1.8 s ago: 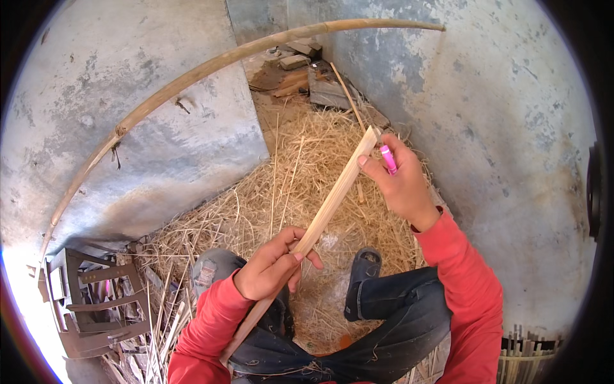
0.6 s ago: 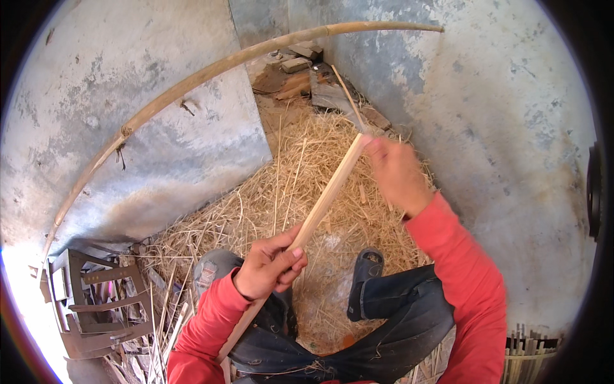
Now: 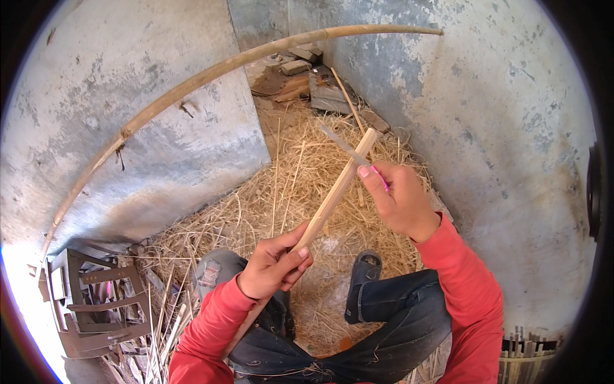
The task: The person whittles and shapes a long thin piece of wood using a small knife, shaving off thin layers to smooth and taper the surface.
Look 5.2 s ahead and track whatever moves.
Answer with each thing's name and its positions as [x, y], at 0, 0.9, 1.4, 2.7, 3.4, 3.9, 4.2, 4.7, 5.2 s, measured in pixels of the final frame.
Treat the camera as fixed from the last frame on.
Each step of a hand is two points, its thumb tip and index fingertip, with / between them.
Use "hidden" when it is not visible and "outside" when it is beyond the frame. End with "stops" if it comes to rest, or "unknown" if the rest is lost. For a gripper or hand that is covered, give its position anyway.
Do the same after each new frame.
flat bamboo strip: [307, 238] [295, 236] [312, 238] [301, 239] [301, 228] stops
small knife with pink handle: [359, 158] [396, 129] [385, 144] [344, 172] [309, 211] [321, 178] [352, 142] [321, 178] [338, 154]
left hand: [303, 252]/[311, 219] [291, 250]/[297, 219] [310, 254]/[317, 223] [297, 251]/[307, 222] [296, 243]/[306, 212] [293, 244]/[302, 212] [296, 247]/[308, 215] [290, 240]/[303, 214] [294, 245]/[305, 214]
right hand: [362, 171]/[375, 192] [398, 140]/[404, 165] [364, 157]/[365, 165] [353, 178]/[363, 199] [322, 216]/[332, 230] [334, 186]/[345, 204] [363, 153]/[370, 175] [332, 190]/[337, 204] [351, 166]/[363, 184]

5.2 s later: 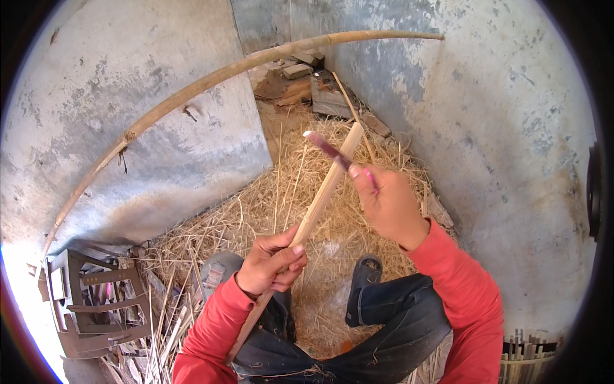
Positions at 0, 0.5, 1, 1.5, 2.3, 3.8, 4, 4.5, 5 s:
flat bamboo strip: [302, 233] [296, 231] [295, 231] [305, 241] [291, 235] [301, 217] [298, 217] [305, 223] [269, 215]
small knife with pink handle: [342, 160] [300, 224] [306, 208] [363, 126] [298, 207] [310, 203] [341, 159] [326, 181] [302, 232]
left hand: [297, 249]/[308, 219] [293, 242]/[304, 217] [295, 237]/[305, 215] [306, 249]/[312, 219] [294, 239]/[301, 214] [292, 254]/[296, 225] [289, 255]/[290, 224] [299, 255]/[300, 223] [272, 225]/[268, 198]
right hand: [354, 172]/[365, 190] [312, 230]/[326, 241] [317, 217]/[327, 227] [373, 136]/[376, 155] [313, 214]/[317, 219] [325, 203]/[336, 220] [342, 177]/[355, 200] [319, 204]/[336, 217] [310, 244]/[329, 245]

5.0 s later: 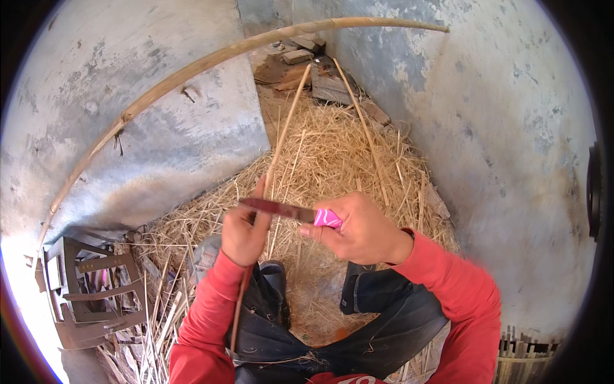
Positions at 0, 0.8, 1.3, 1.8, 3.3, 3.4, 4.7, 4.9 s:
flat bamboo strip: [266, 197] [300, 200] [315, 211] [304, 210] [318, 216] [318, 216] [298, 206] [295, 207]
small knife with pink handle: [299, 214] [312, 192] [423, 98] [323, 189] hidden hidden [339, 164] [304, 205]
left hand: [269, 208]/[265, 180] [288, 242]/[297, 204] [290, 263]/[301, 224] [291, 252]/[298, 214] [298, 246]/[314, 233] [298, 245]/[313, 233] [275, 237]/[296, 248] [275, 236]/[292, 248]
right hand: [308, 226]/[327, 228] [316, 203]/[339, 205] [421, 107]/[425, 130] [330, 199]/[350, 205] [394, 143]/[387, 163] [387, 149]/[384, 169] [341, 181]/[360, 197] [313, 208]/[335, 213]

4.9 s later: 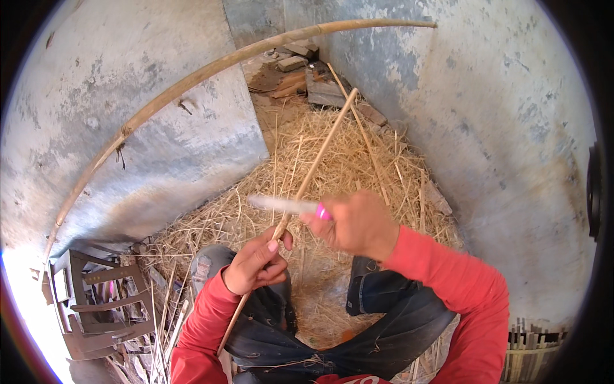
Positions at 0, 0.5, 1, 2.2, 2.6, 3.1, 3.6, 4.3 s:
flat bamboo strip: [291, 209] [290, 201] [290, 205] [303, 220] [298, 214] [294, 213] [292, 213] [282, 211]
small knife with pink handle: [299, 207] [405, 101] [318, 182] [409, 103] [390, 92] [320, 164] [324, 146] [305, 163]
left hand: [273, 238]/[290, 249] [262, 243]/[288, 257] [270, 239]/[291, 251] [286, 257]/[307, 255] [275, 250]/[302, 251] [289, 254]/[301, 239] [289, 252]/[298, 236] [283, 239]/[298, 224]
right hand: [308, 210]/[331, 214] [408, 109]/[414, 140] [319, 196]/[343, 201] [413, 110]/[416, 132] [412, 112]/[401, 133] [341, 164]/[352, 181] [337, 151]/[348, 170] [314, 178]/[319, 198]

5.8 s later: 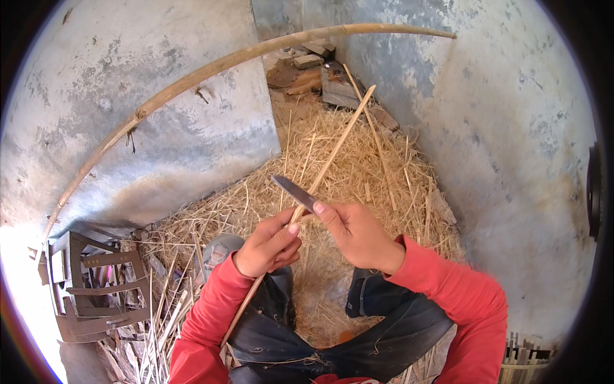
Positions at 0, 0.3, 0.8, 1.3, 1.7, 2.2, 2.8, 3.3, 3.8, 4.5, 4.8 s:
flat bamboo strip: [300, 209] [297, 206] [301, 210] [305, 198] [308, 206] [316, 215] [320, 222] [308, 218] [296, 215] [303, 209] [302, 214]
small knife with pink handle: [307, 200] [337, 176] [313, 198] [307, 205] [355, 151] [396, 112] [412, 123] [342, 165] [306, 203] [304, 215] [319, 201]
left hand: [293, 224]/[314, 211] [301, 229]/[309, 207] [307, 232]/[306, 206] [289, 227]/[312, 216] [290, 234]/[314, 229] [303, 243]/[321, 237] [309, 264]/[309, 256] [304, 259]/[303, 250] [294, 251]/[297, 240] stops
right hand: [320, 204]/[325, 226] [326, 194]/[331, 208] [312, 222]/[320, 223] [318, 219]/[335, 216] [349, 172]/[362, 185] [403, 123]/[407, 152] [421, 129]/[411, 146] [355, 169]/[357, 182] [319, 204]/[333, 214] [319, 213]/[327, 225] [320, 211]/[324, 216]

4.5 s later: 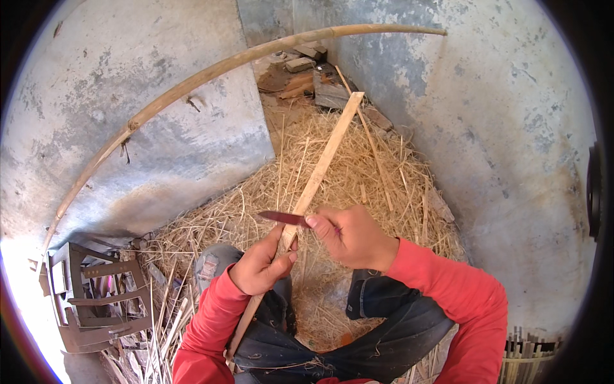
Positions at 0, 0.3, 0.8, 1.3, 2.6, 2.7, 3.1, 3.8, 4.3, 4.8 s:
flat bamboo strip: [296, 215] [296, 219] [298, 222] [299, 222] [302, 228] [300, 225] [314, 229] [314, 229] [301, 220] [303, 229]
small knife with pink handle: [297, 221] [311, 207] [313, 208] [311, 204] [324, 186] [332, 174] [404, 121] [373, 130] [323, 165] [339, 142]
left hand: [293, 258]/[295, 247] [294, 257]/[294, 248] [299, 253]/[297, 231] [300, 254]/[299, 232] [294, 259]/[295, 226] [291, 256]/[294, 225] [298, 263]/[301, 229] [306, 256]/[304, 229] [299, 245]/[293, 221] [302, 253]/[300, 234]
right hand: [311, 219]/[321, 230] [312, 217]/[318, 221] [307, 230]/[310, 226] [309, 228]/[313, 232] [337, 187]/[358, 195] [335, 185]/[356, 193] [404, 125]/[411, 143] [382, 139]/[381, 149] [337, 170]/[342, 181] [353, 145]/[360, 160]

